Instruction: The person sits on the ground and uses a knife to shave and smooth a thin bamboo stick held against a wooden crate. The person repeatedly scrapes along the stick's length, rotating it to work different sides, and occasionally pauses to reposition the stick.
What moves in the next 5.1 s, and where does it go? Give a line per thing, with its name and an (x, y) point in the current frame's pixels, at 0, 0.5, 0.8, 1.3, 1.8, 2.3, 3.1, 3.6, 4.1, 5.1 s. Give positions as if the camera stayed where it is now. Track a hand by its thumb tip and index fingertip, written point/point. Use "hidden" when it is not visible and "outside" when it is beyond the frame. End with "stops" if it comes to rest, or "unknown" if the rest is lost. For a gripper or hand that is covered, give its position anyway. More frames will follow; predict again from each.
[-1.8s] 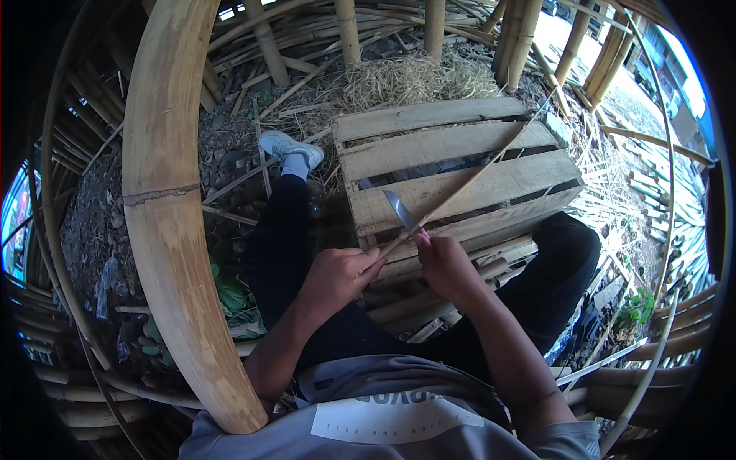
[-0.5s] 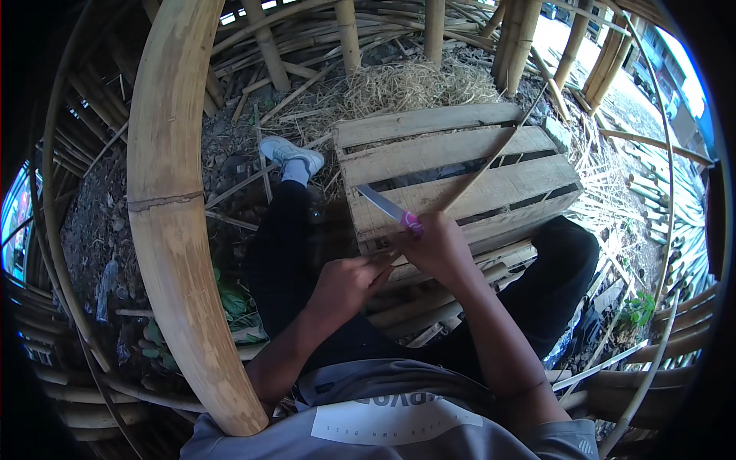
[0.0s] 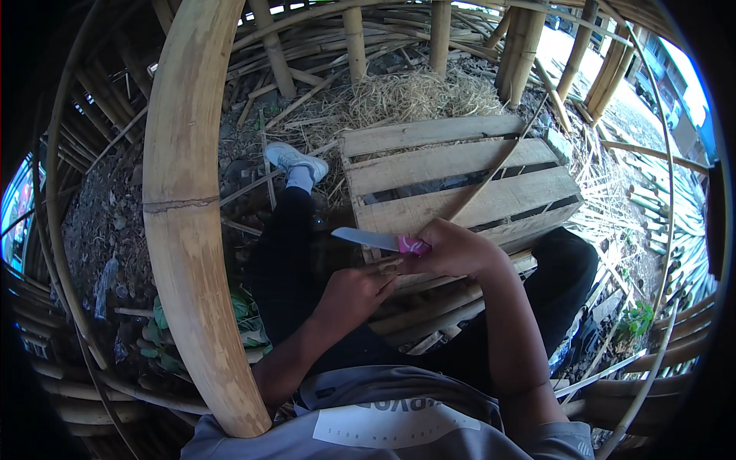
knife with pink handle: (389, 242) (483, 142) (455, 206) (461, 210) (450, 211) (440, 221) (425, 230) (419, 243) (422, 236) (443, 223)
left hand: (396, 285)/(400, 268) (396, 282)/(388, 279) (395, 281)/(390, 276) (392, 277)/(386, 274) (393, 277)/(389, 269) (393, 278)/(389, 267) (397, 281)/(390, 276) (399, 283)/(394, 277) (395, 275)/(382, 281) (394, 278)/(387, 277)
right hand: (401, 257)/(415, 250) (483, 151)/(476, 178) (463, 207)/(470, 231) (465, 208)/(472, 230) (462, 207)/(471, 233) (456, 217)/(465, 241) (442, 223)/(452, 249) (437, 237)/(444, 259) (435, 237)/(437, 262) (451, 226)/(457, 254)

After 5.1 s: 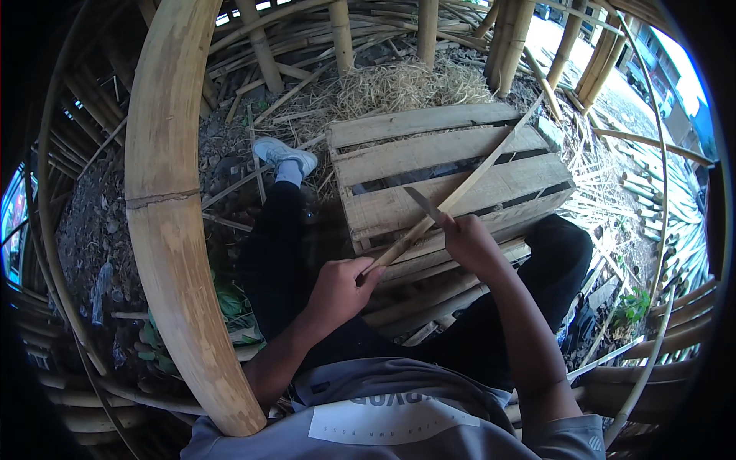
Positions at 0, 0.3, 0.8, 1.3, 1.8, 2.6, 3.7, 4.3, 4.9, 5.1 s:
knife with pink handle: (434, 212) (433, 207) (410, 226) (408, 228) (429, 210) (414, 222) (413, 224) (406, 223) (451, 204) (446, 204)
left hand: (386, 269)/(378, 268) (387, 269)/(377, 269) (387, 268)/(376, 270) (390, 271)/(381, 270) (388, 272)/(381, 268) (270, 274)/(270, 254) (294, 315)/(314, 299) (341, 279)/(345, 256) (371, 275)/(356, 286) (371, 273)/(357, 283)
right hand: (441, 215)/(449, 242) (440, 213)/(447, 241) (424, 222)/(434, 250) (425, 222)/(431, 252) (427, 221)/(437, 253) (407, 234)/(415, 256) (405, 236)/(414, 259) (398, 234)/(405, 258) (454, 206)/(458, 230) (454, 207)/(458, 235)

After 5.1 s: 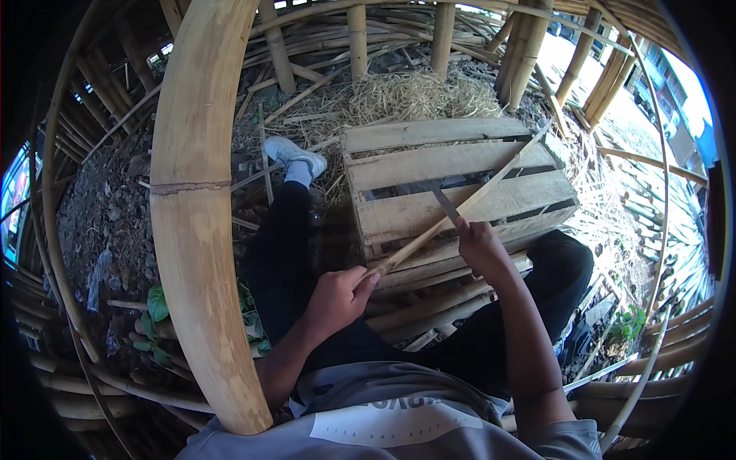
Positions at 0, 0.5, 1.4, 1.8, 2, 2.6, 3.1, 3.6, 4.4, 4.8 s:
knife with pink handle: (453, 214) (453, 219) (458, 211) (425, 233) (433, 228) (428, 234) (422, 234) (412, 241) (438, 227) (461, 215)
left hand: (378, 278)/(362, 287) (373, 283)/(360, 285) (370, 274)/(357, 276) (378, 274)/(364, 275) (381, 278)/(369, 274) (383, 275)/(372, 270) (385, 274)/(371, 271) (387, 276)/(378, 265) (386, 274)/(374, 273) (377, 276)/(376, 280)
right hand: (461, 217)/(464, 245) (460, 223)/(463, 254) (462, 217)/(464, 241) (441, 232)/(446, 256) (442, 228)/(447, 255) (441, 236)/(444, 260) (435, 235)/(438, 258) (424, 245)/(430, 268) (452, 228)/(451, 250) (466, 219)/(469, 249)

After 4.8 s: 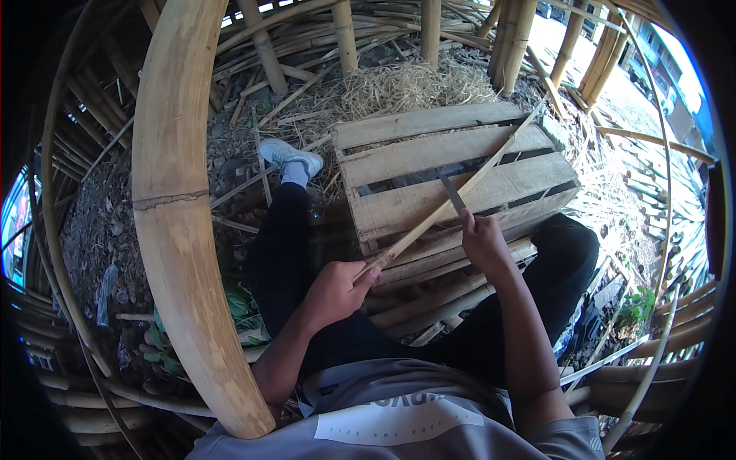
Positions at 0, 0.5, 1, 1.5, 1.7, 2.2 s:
thin bamboo stick: (457, 197) (467, 203) (475, 199) (472, 202) (476, 199) (478, 202)
knife with pink handle: (459, 205) (460, 203) (446, 203) (419, 226) (453, 201) (444, 211)
left hand: (376, 272)/(376, 276) (370, 268)/(360, 279) (373, 268)/(359, 279) (378, 271)/(363, 282) (378, 274)/(361, 284) (362, 291)/(363, 275)
right hand: (464, 208)/(469, 239) (469, 205)/(473, 233) (451, 210)/(461, 239) (426, 229)/(437, 254) (459, 205)/(467, 231) (437, 225)/(443, 248)

